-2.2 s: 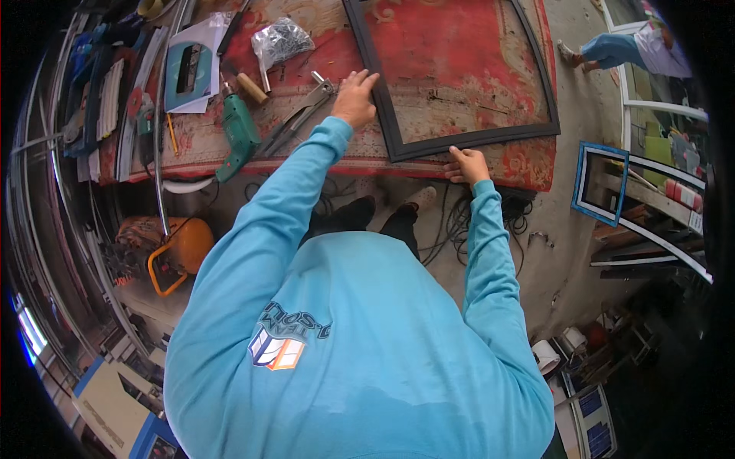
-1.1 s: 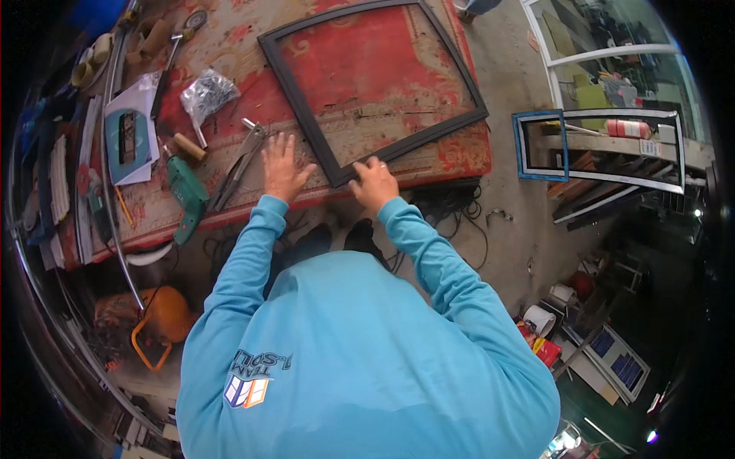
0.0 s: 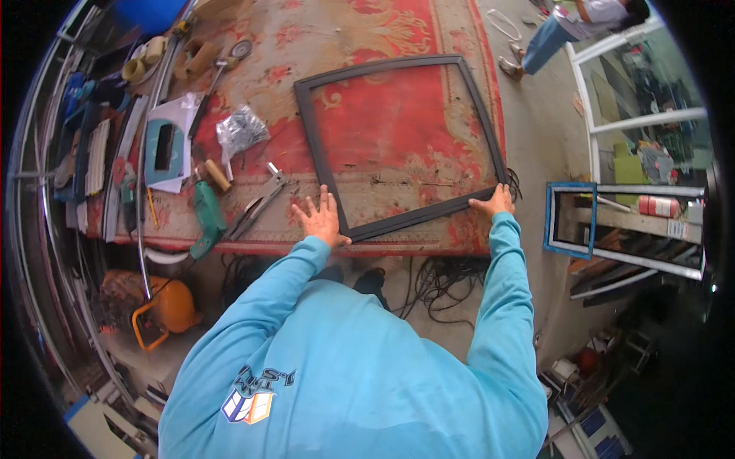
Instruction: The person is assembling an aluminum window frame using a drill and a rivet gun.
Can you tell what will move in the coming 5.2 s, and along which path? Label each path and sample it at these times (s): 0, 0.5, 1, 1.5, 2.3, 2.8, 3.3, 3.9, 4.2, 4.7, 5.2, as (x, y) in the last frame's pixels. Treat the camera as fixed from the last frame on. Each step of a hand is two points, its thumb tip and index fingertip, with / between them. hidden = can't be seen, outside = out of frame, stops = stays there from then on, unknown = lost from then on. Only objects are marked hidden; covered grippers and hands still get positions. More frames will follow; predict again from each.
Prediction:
dark aluminum window frame: (397, 140) (403, 138) (405, 137) (398, 143) (399, 146) (397, 141) (386, 156) stops
green electric drill: (208, 212) (208, 212) (208, 212) (208, 212) (208, 212) (208, 212) (207, 201) (267, 253) (359, 250) (382, 277) (376, 273)
right hand: (472, 205)/(505, 183) (476, 203)/(503, 182) (476, 205)/(500, 180) (365, 237)/(368, 213) (359, 237)/(358, 220) (361, 237)/(357, 219) (379, 281)/(384, 266) (282, 299)/(283, 257) (363, 286)/(368, 260) (380, 299)/(396, 272) (376, 291)/(390, 263)

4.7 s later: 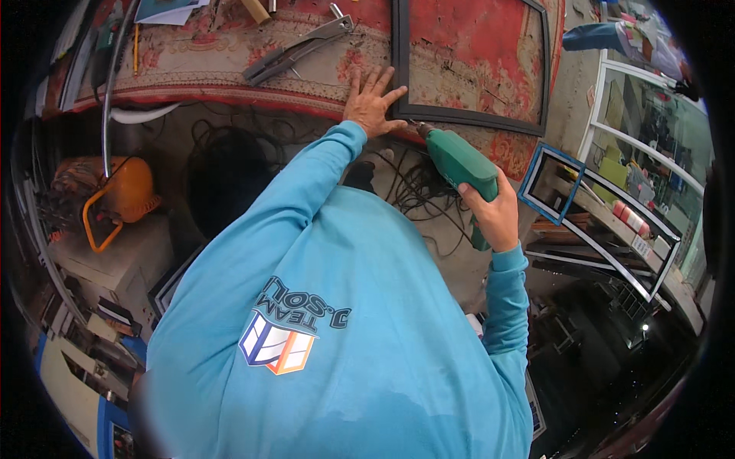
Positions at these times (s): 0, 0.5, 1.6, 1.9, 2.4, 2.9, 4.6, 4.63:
green electric drill: (463, 164) (456, 158) (453, 135) (450, 132) (447, 128) (446, 128) (437, 121) (437, 120)
right hand: (464, 188)/(477, 164) (458, 178)/(473, 153) (456, 157)/(472, 128) (456, 154)/(470, 123) (456, 150)/(467, 116) (454, 152)/(465, 117) (443, 145)/(458, 112) (442, 146)/(457, 112)

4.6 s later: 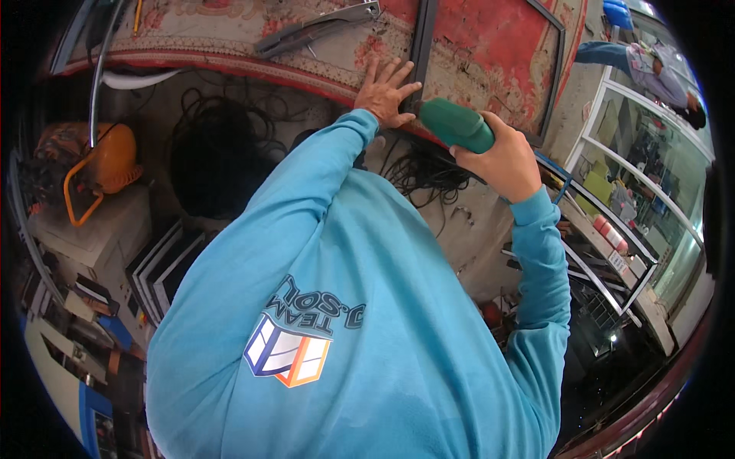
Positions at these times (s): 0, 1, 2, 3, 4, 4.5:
green electric drill: (457, 124) (452, 120) (461, 125) (258, 70) (232, 16) (219, 19)
hand rivet gun: (318, 28) (318, 28) (318, 28) (318, 28) (372, 53) (468, 217)
right hand: (460, 151)/(476, 119) (460, 147)/(473, 111) (470, 148)/(483, 120) (371, 104)/(377, 78) (367, 82)/(372, 54) (450, 213)/(457, 213)

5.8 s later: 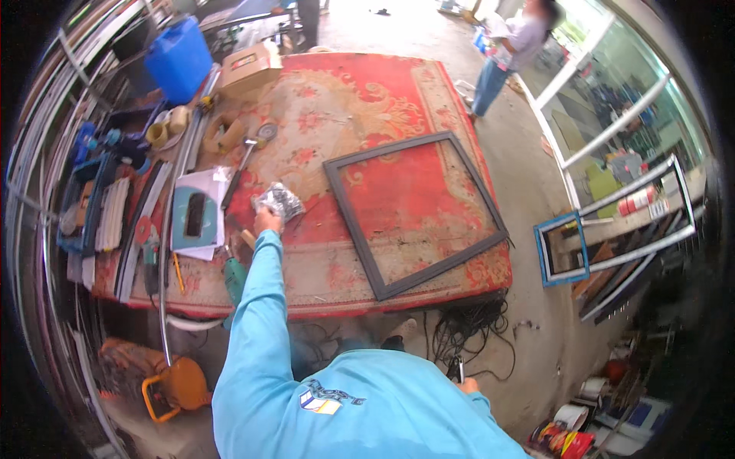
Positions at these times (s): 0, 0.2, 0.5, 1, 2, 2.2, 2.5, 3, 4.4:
hand rivet gun: (459, 371) (458, 376) (459, 379) (457, 373) (450, 366) (454, 342) (441, 317) (420, 320) (413, 311)
left hand: (274, 211)/(272, 211) (279, 210)/(277, 211) (278, 210)/(277, 209) (266, 205)/(265, 205) (261, 205)/(263, 205) (302, 239)/(305, 238) (377, 284)/(383, 285) (388, 280)/(390, 276) (394, 283)/(392, 271)
right hand: (450, 384)/(458, 386) (447, 386)/(457, 389) (447, 379)/(456, 383) (447, 376)/(455, 379) (449, 379)/(453, 376) (448, 360)/(450, 357) (436, 338)/(437, 333) (425, 341)/(419, 329) (410, 345)/(400, 316)

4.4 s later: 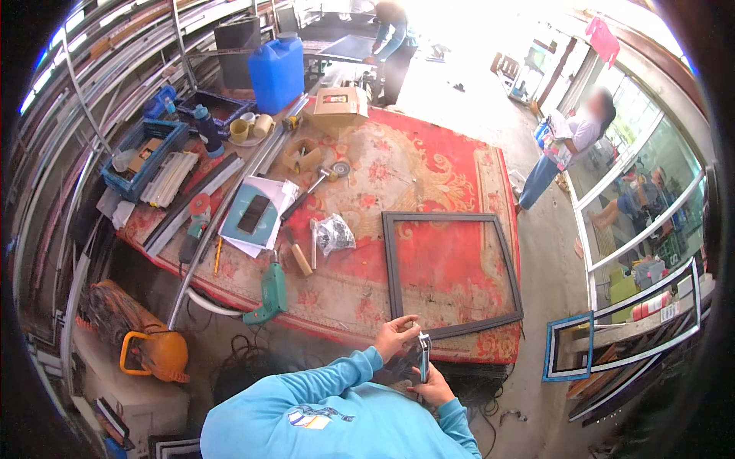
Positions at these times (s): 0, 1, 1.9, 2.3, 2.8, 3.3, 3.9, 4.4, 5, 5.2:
hand rivet gun: (424, 358) (418, 352) (422, 357) (420, 352) (410, 353) (414, 361) (413, 365) (413, 364) (433, 372) (450, 386)
left hand: (418, 327)/(418, 318) (404, 321)/(408, 323) (397, 345)/(398, 317) (396, 346)/(399, 317) (399, 338)/(394, 325) (403, 330)/(414, 348) (402, 329)/(414, 347) (400, 327)/(412, 347) (431, 347)/(438, 365) (435, 357)/(438, 363)
right hand: (413, 387)/(411, 360) (414, 372)/(414, 357) (425, 352)/(425, 371) (416, 349)/(422, 364) (408, 364)/(415, 364) (412, 387)/(422, 379) (404, 391)/(409, 389) (404, 391)/(408, 393) (419, 386)/(418, 388) (432, 398)/(432, 400)

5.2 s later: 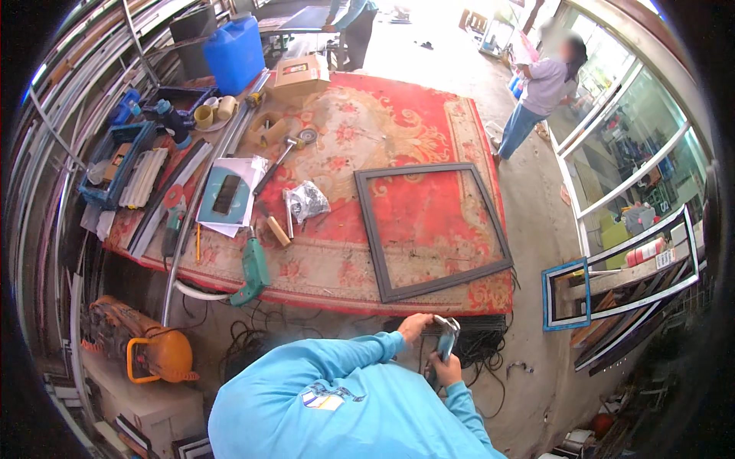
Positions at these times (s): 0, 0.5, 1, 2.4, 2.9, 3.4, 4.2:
hand rivet gun: (446, 342) (448, 394) (431, 319) (417, 309) (402, 308) (402, 308) (395, 305)
left hand: (426, 313)/(431, 319) (395, 315)/(397, 310) (407, 274)/(407, 275) (390, 298)/(382, 284) (386, 304)/(380, 285) stops
right hand: (429, 356)/(430, 358) (441, 408)/(449, 405) (422, 343)/(423, 336) (412, 317)/(411, 316) (402, 295)/(397, 303) (401, 296)/(406, 314) (387, 316)/(395, 316)

